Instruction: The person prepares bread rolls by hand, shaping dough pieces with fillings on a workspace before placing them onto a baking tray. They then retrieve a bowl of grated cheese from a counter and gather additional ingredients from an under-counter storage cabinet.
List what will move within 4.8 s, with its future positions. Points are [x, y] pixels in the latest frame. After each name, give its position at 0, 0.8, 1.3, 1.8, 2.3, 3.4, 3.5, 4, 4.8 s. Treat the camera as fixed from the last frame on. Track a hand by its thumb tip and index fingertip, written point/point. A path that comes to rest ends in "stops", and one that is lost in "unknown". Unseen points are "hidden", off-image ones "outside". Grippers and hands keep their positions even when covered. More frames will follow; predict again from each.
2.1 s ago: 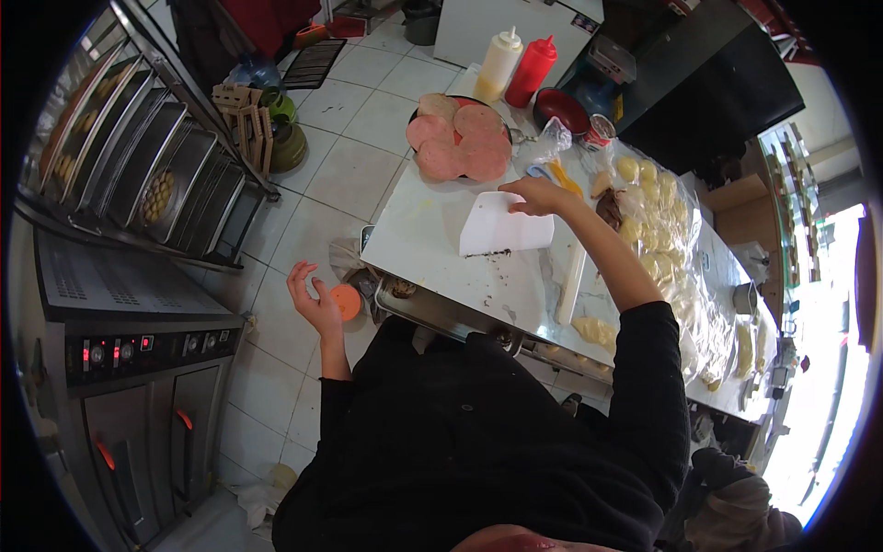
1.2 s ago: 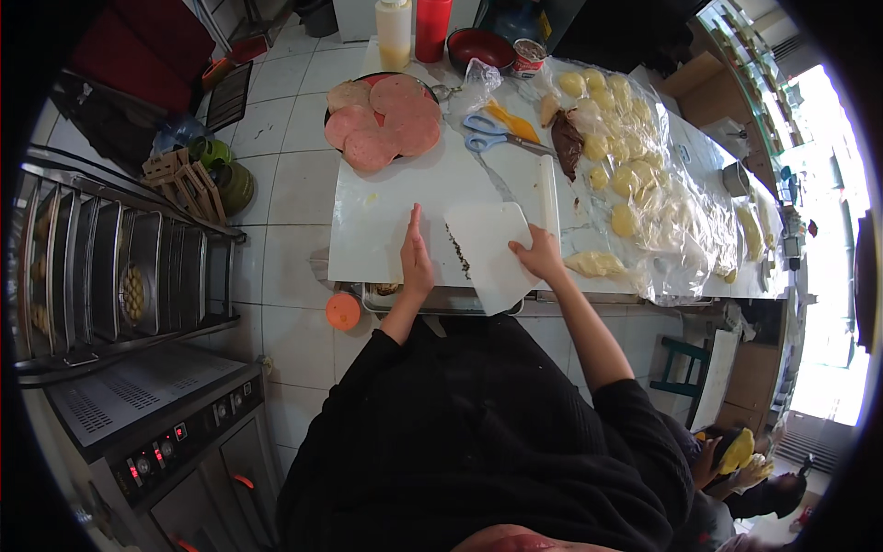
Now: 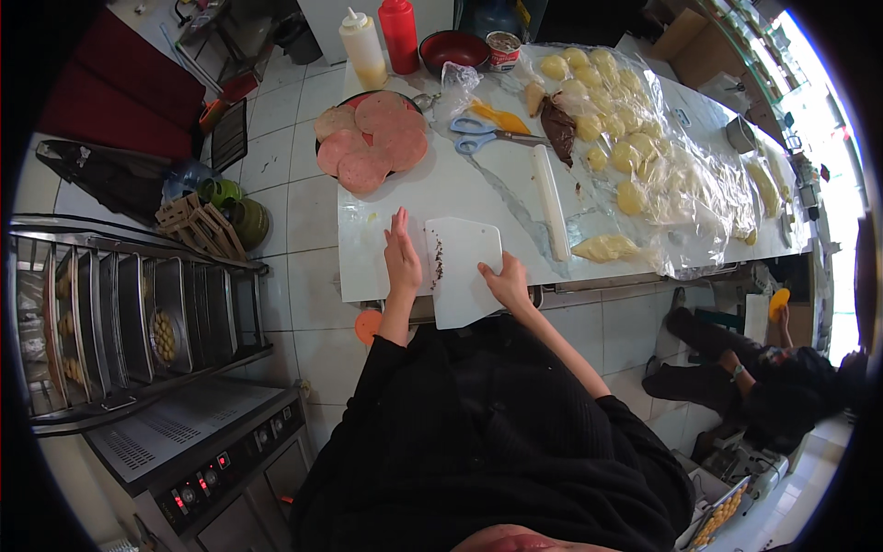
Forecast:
white plastic dough scraper: [464, 269] [465, 270] [464, 270] [463, 268] [479, 275] [525, 337] [525, 335] [528, 334] [442, 332]
left hand: [404, 233]/[404, 210] [440, 246]/[433, 218] [411, 284]/[392, 258] [448, 302]/[435, 275] [436, 276]/[432, 262] [503, 369]/[516, 347] [503, 365]/[515, 342] [505, 356]/[520, 332] [435, 362]/[432, 335]
right hand: [481, 265]/[492, 261] [481, 265]/[492, 260] [480, 263]/[489, 259] [480, 264]/[490, 258] [496, 274]/[496, 269] [537, 340]/[538, 338] [537, 338]/[538, 336] [541, 337]/[543, 332] [456, 325]/[457, 315]

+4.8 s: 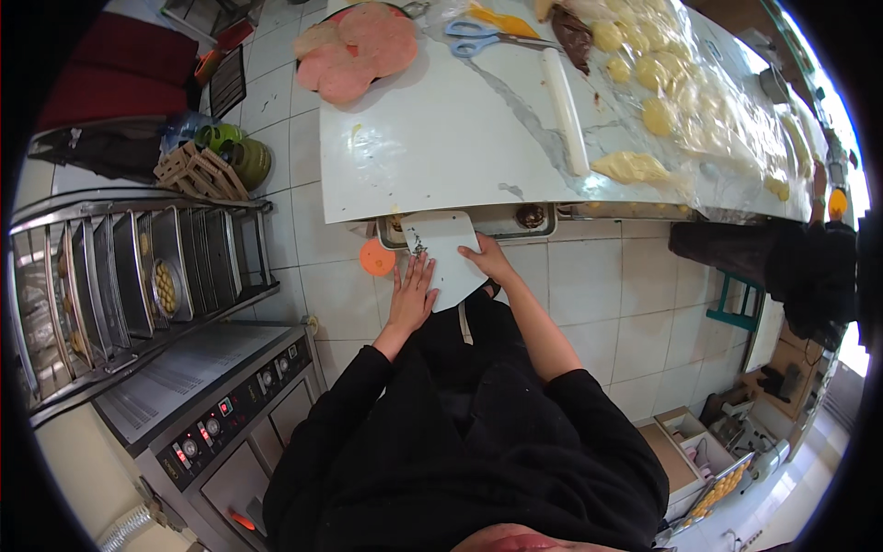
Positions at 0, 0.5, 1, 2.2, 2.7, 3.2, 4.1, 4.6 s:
white plastic dough scraper: [444, 257] [440, 251] [431, 250] [517, 250] [513, 122] [496, 122] [515, 113] [515, 113]
red and black bowl: outside outside outside outside outside outside outside [563, 195]
left hand: [436, 290]/[432, 260] [425, 261]/[415, 233] [421, 245]/[411, 224] [379, 262]/[376, 251] [335, 216]/[337, 222] [289, 223]/[305, 220] [258, 274]/[262, 261] [524, 215]/[508, 125]
right hand: [460, 249]/[462, 239] [451, 237]/[459, 224] [447, 237]/[459, 223] [555, 248]/[556, 235] [544, 154]/[546, 145] [545, 135]/[561, 119] outside [599, 218]/[599, 223]

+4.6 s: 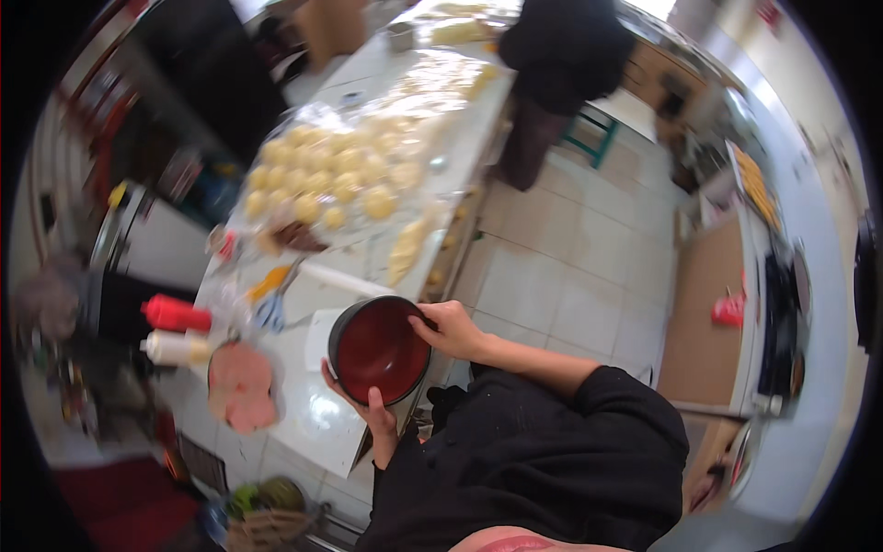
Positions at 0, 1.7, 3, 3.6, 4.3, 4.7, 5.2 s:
red and black bowl: [379, 351] [695, 115] [697, 75] stops
left hand: [375, 388]/[324, 359] [685, 106]/[680, 107] [690, 66]/[687, 70] stops
right hand: [411, 325]/[416, 324] [705, 228]/[703, 228] [703, 90]/[697, 80] [708, 75]/[705, 75] [707, 70]/[704, 69] [701, 89]/[697, 81] [707, 80]/[704, 79]

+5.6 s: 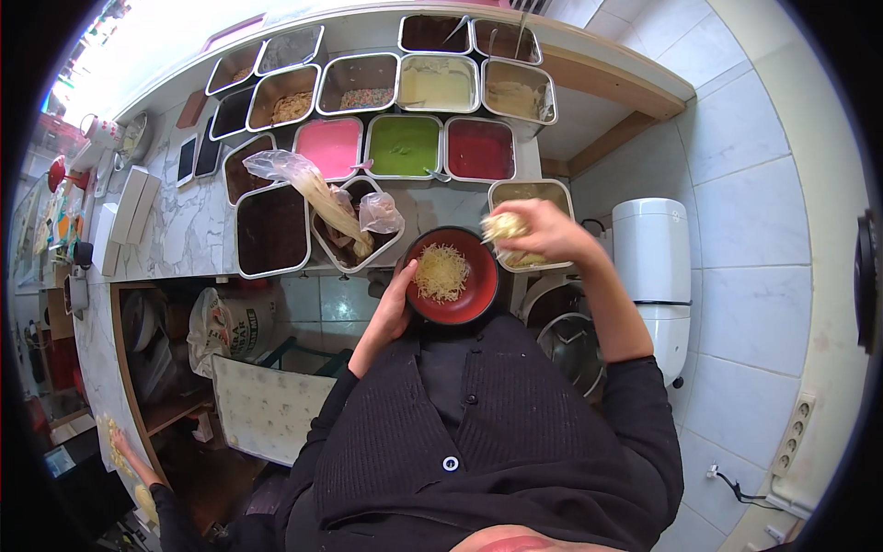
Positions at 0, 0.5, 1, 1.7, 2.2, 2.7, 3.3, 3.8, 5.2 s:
red and black bowl: [450, 276] [452, 279] [448, 279] [454, 280] [448, 300] [404, 356] [337, 475] [316, 482] [242, 422]
grated cheese: [441, 272] [444, 280] [440, 282] [442, 281] [440, 299] [399, 358] [339, 478] [319, 484] [240, 419]
white flour sack: [232, 327] [232, 327] [232, 327] [232, 327] [232, 327] [232, 327] [232, 327] [232, 327] [211, 334]
left hand: [413, 264]/[422, 255] [413, 267]/[422, 257] [411, 266]/[423, 258] [412, 262]/[428, 259] [410, 296]/[415, 279] [368, 375]/[375, 357] [331, 497]/[330, 480] [320, 506]/[318, 490] [244, 437]/[250, 430]
right hand: [501, 250]/[491, 223] [521, 228]/[514, 217] [521, 222]/[513, 216] [485, 260]/[470, 248] [532, 237]/[518, 228] [528, 219]/[530, 216] [492, 208]/[503, 205] [269, 345]/[274, 341] [195, 356]/[191, 355]

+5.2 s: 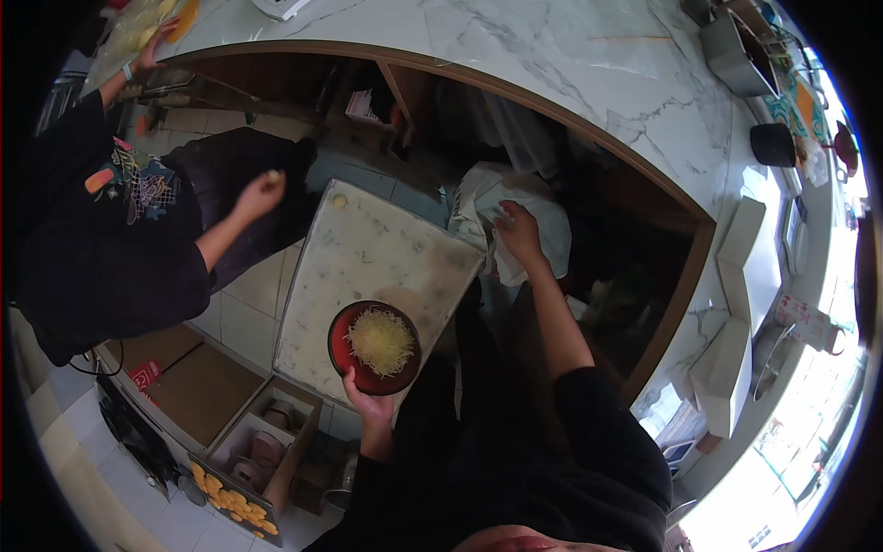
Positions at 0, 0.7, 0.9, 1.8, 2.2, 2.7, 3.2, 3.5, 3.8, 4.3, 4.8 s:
red and black bowl: [374, 348] [385, 354] [390, 357] [385, 373] [383, 372] [384, 366] [381, 371] [384, 370] [388, 369] [423, 337] [404, 328]
grated cheese: [379, 341] [384, 345] [391, 349] [386, 366] [385, 365] [386, 362] [384, 367] [388, 366] [393, 365] [427, 329] [409, 321]
white flour sack: [513, 221] [514, 227] [514, 224] [512, 220] [511, 218] [507, 227] [511, 240] [511, 240] [511, 240] [509, 234] [502, 235]
left hand: [353, 367]/[360, 347] [358, 369]/[365, 352] [363, 371]/[371, 354] [361, 386]/[368, 371] [361, 384]/[369, 368] [364, 378]/[369, 361] [360, 378]/[366, 361] unknown
right hand: [498, 220]/[502, 205] [466, 207]/[477, 187] [464, 204]/[475, 184] unknown

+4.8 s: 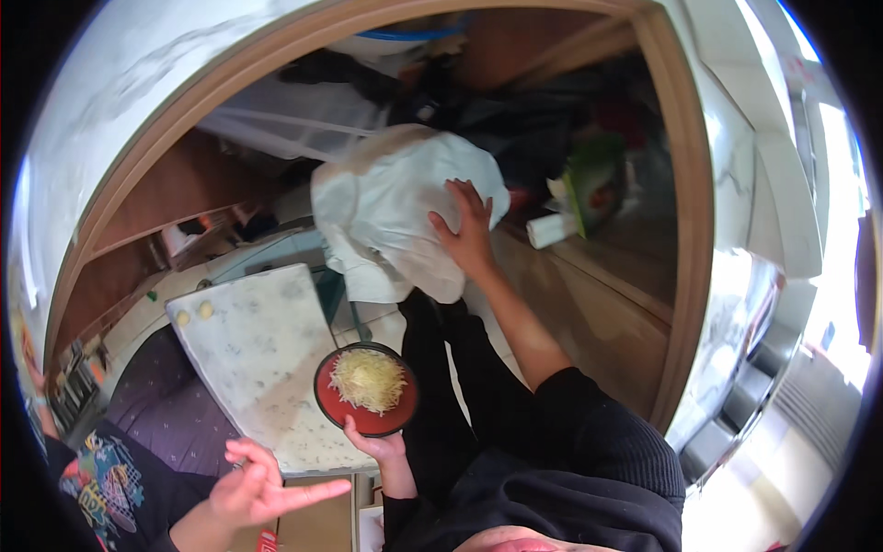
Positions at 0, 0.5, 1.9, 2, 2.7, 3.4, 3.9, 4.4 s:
red and black bowl: [366, 389] [408, 402] [405, 459] [393, 463] [365, 465] [357, 465] [350, 472] [348, 472]
grated cheese: [367, 378] [412, 391] [410, 453] [398, 457] [369, 460] [359, 460] [352, 467] [350, 467]
white flour sack: [404, 210] [444, 202] [444, 202] [444, 202] [444, 202] [444, 202] hidden hidden
wooden cabinet door: [586, 310] [586, 310] [577, 394] [567, 393] [507, 388] [466, 352] [434, 352] [419, 362]
left hand: [346, 408]/[350, 380] [387, 429]/[384, 399] [392, 482]/[386, 455] [383, 486]/[375, 458] [356, 489]/[349, 462] [344, 490]/[340, 466] stops
right hand: [443, 212]/[462, 181] [520, 316]/[520, 315] [535, 416]/[535, 410] [524, 416]/[525, 410] [438, 416]/[460, 413] [386, 373]/[443, 367] [322, 369]/[366, 418] [438, 382]/[501, 382]

